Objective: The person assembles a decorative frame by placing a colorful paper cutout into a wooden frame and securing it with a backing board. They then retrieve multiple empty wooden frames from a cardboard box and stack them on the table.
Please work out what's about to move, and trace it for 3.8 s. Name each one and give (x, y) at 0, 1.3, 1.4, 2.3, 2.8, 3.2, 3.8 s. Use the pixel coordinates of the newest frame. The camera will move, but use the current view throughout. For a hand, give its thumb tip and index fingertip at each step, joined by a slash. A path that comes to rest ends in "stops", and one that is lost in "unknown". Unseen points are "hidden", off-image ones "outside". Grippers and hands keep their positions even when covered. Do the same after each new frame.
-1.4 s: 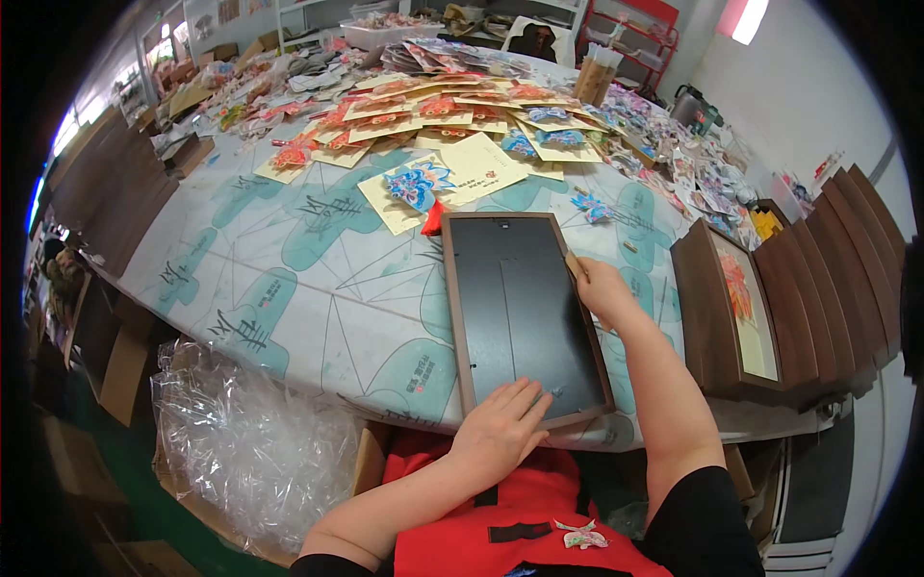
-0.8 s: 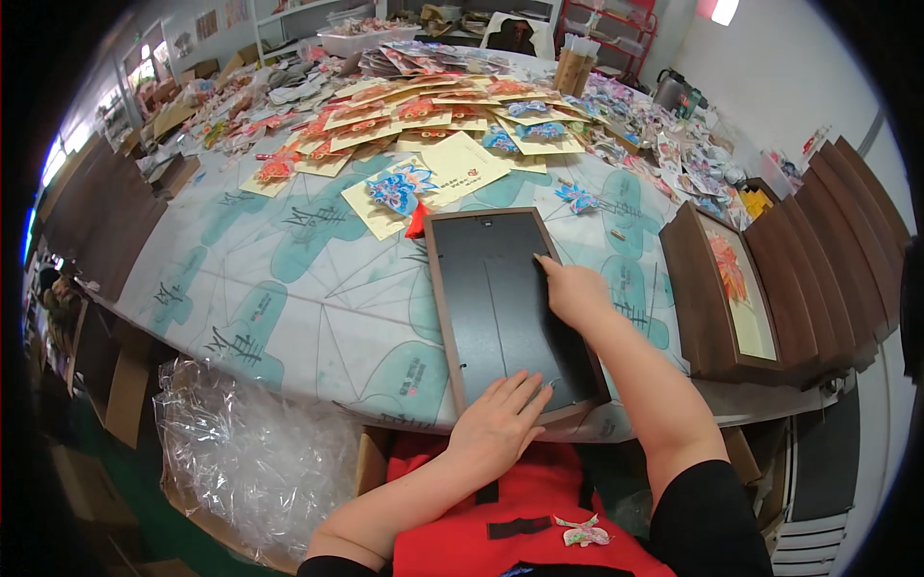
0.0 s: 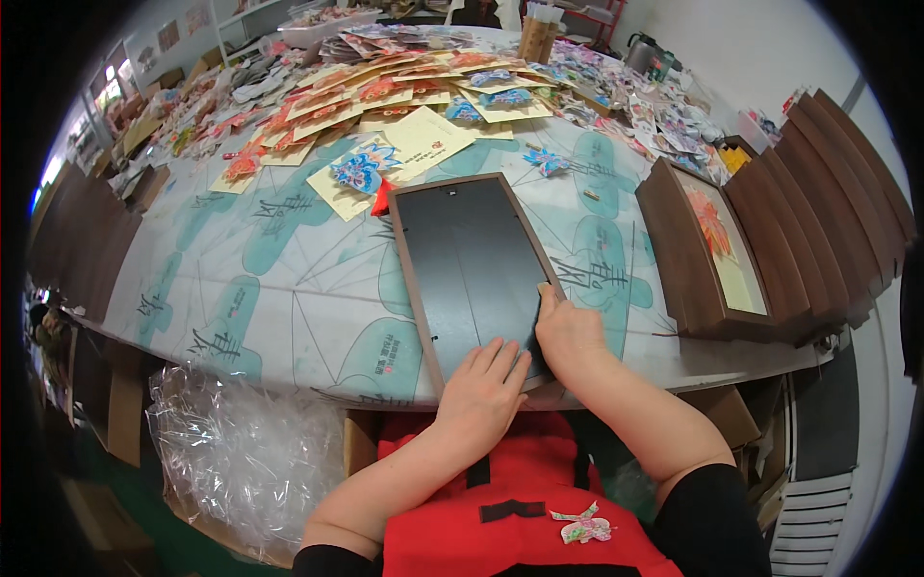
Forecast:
flat wooden stick tool: (547, 294) (559, 358) (556, 357) (593, 315) (578, 314) (586, 316) (570, 281)
left hand: (522, 397)/(528, 356) (540, 388)/(543, 346) (540, 387)/(543, 345) (478, 347)/(471, 303) (428, 334)/(407, 300) stops
right hand: (555, 327)/(547, 286) (563, 360)/(576, 358) (560, 357)/(574, 355) (574, 295)/(565, 290) (563, 294)/(551, 271) (567, 296)/(559, 276) (555, 264)/(549, 241)

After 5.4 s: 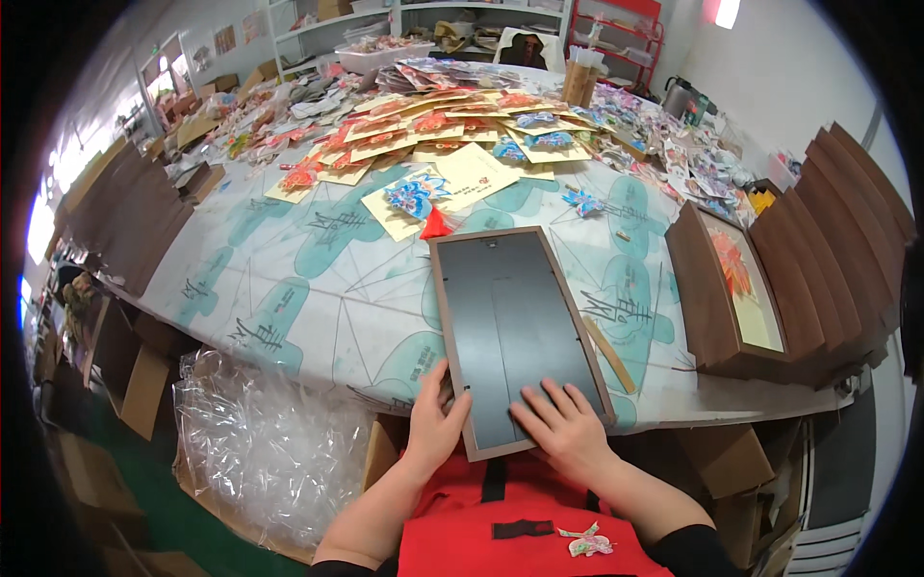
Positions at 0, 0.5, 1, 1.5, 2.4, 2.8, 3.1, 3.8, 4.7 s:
wooden frame with red goldfish cutout: (517, 338) (604, 274) (541, 254) (513, 256) (675, 255) (752, 267) (752, 266) (749, 258) (749, 258)
cardboard box of clear plastic wrap: (277, 454) (277, 454) (277, 454) (277, 454) (277, 454) (277, 454) (277, 454) (290, 431) (250, 457)
left hand: (465, 395)/(448, 361) (456, 380)/(457, 356) (497, 322)/(442, 266) (611, 407)/(636, 354) (489, 439)/(505, 409) (364, 453)/(357, 425) (262, 510)/(230, 492) (289, 489)/(274, 479) (349, 427)/(344, 410)
right hand: (536, 439)/(515, 412) (691, 345)/(688, 313) (636, 412)/(612, 362) (618, 405)/(593, 356) (751, 378)/(728, 345) (792, 318)/(784, 310) (798, 325)/(785, 316) (736, 343)/(727, 361) (524, 398)/(509, 379)

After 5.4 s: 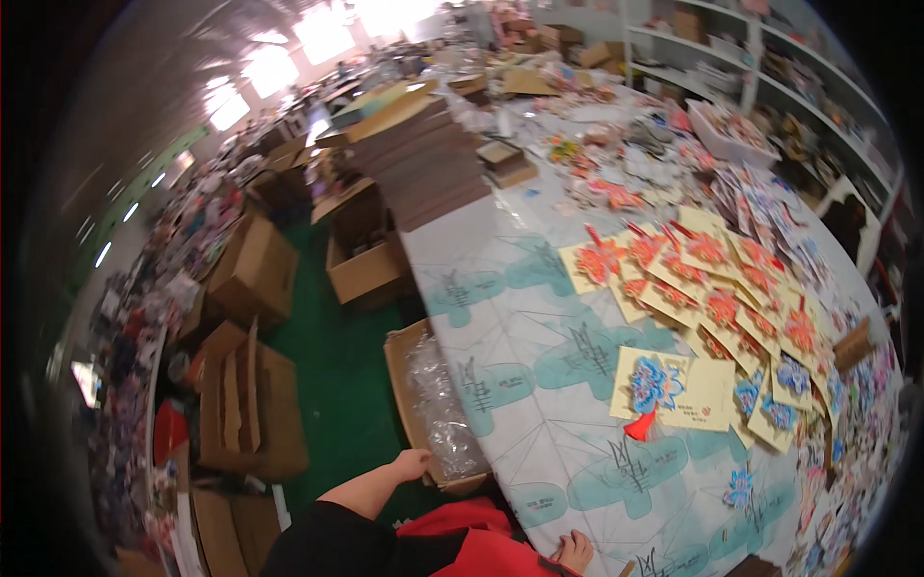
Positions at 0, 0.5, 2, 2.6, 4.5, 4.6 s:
left hand: (427, 464)/(431, 455) (409, 504)/(411, 493) (290, 475)/(292, 473) (245, 405)/(246, 404) (265, 204)/(268, 203) (258, 212)/(260, 213)
right hand: (559, 549)/(564, 537) (566, 540)/(572, 532) (401, 394)/(405, 394) (322, 314)/(325, 314) (321, 201)/(324, 202) (313, 192)/(314, 194)

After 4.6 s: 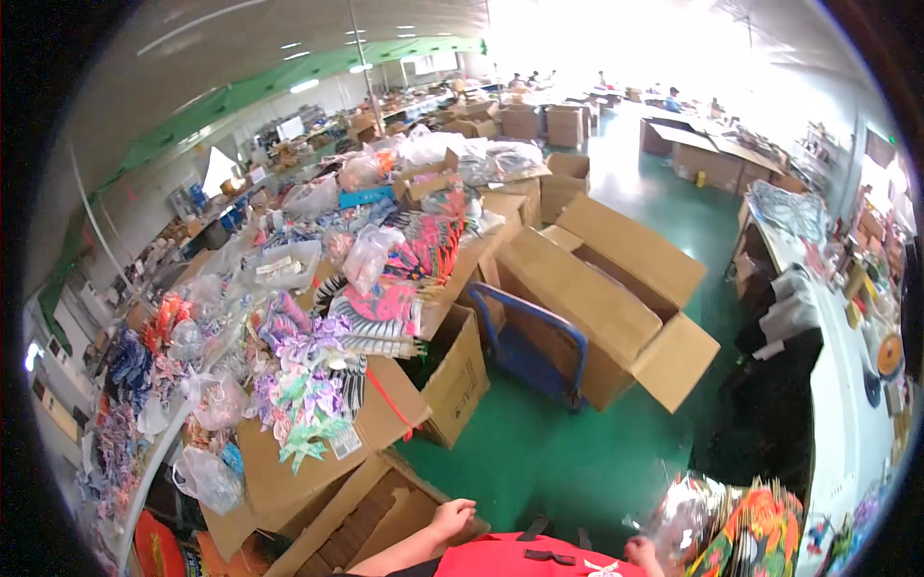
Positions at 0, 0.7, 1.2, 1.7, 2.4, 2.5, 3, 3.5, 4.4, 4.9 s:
large cardboard carton of frames: (603, 299) (618, 297) (620, 293) (622, 297) (621, 300) (620, 299) (621, 291) (613, 299) (607, 305) (607, 305)
bundle of wrapped empty wooden frames: hidden hidden (632, 331) (632, 331) (632, 331) (632, 331) (632, 331) (632, 331) (621, 347) (625, 337)
left hand: (467, 508)/(472, 503) (521, 298)/(525, 294) (593, 262)/(598, 256) (603, 315)/(601, 310) (628, 307)/(625, 303) (639, 308)/(636, 302) (656, 315)/(649, 311) (598, 348)/(580, 353) (581, 368)/(578, 384) (588, 364)/(581, 376)
right hand: (628, 545)/(626, 542) (657, 354)/(669, 358) (665, 342)/(656, 346) (632, 360)/(631, 353) (652, 373)/(661, 386) (652, 377)/(655, 392) (669, 385)/(666, 391) (665, 317)/(662, 315) (640, 331)/(648, 323) (639, 319)/(649, 315)

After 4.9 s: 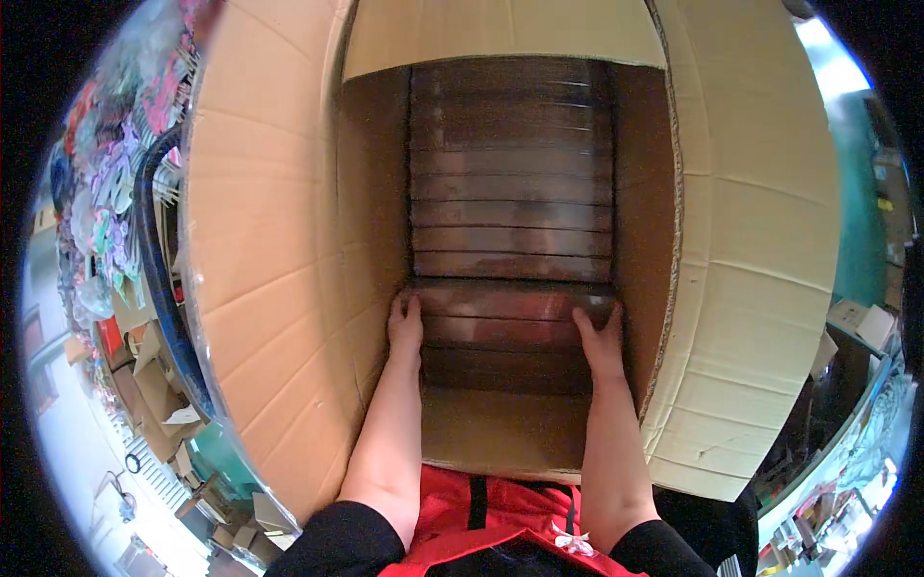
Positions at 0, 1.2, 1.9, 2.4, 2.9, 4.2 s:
bundle of wrapped empty wooden frames: (510, 314) (498, 246) (545, 271) (784, 454) (724, 444) (702, 452)
bundle of wrapped empty wooden frames: (505, 368) (505, 368) (505, 356) (507, 351) (504, 348) (494, 391)
left hand: (411, 297)/(402, 295) (380, 236)/(361, 226) (461, 366)/(466, 338) (493, 357)/(517, 338) (474, 352)/(512, 335) (488, 409)/(533, 365)
right hand: (573, 309)/(617, 299) (525, 286)/(513, 195) (683, 448)/(786, 219) outside/(851, 497) (718, 544)/(795, 480) (695, 511)/(758, 461)

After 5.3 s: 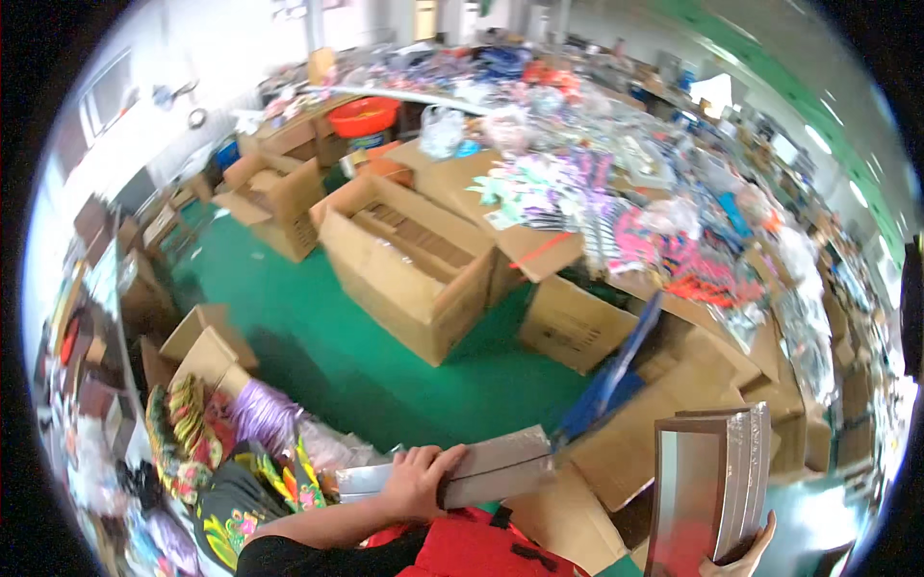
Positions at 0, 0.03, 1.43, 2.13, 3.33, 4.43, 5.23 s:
bundle of wrapped empty wooden frames: (710, 490) (701, 481) (359, 232) (292, 174) (168, 184) (99, 279) (93, 277)
bundle of wrapped empty wooden frames: (450, 473) (434, 470) (279, 367) (216, 274) (140, 257) (109, 276) (91, 272)
left hand: (460, 513)/(463, 449) (445, 511)/(446, 445) (304, 407)/(247, 391) (225, 285)/(206, 269) (148, 255)/(132, 261) (118, 262)/(105, 278) (89, 256)/(80, 276)
right hand: (705, 561)/(773, 512) (701, 552)/(769, 499) (402, 249)/(390, 215) (323, 184)/(329, 159) (183, 182)/(182, 170) (104, 275)/(103, 277) (102, 264)/(101, 280)

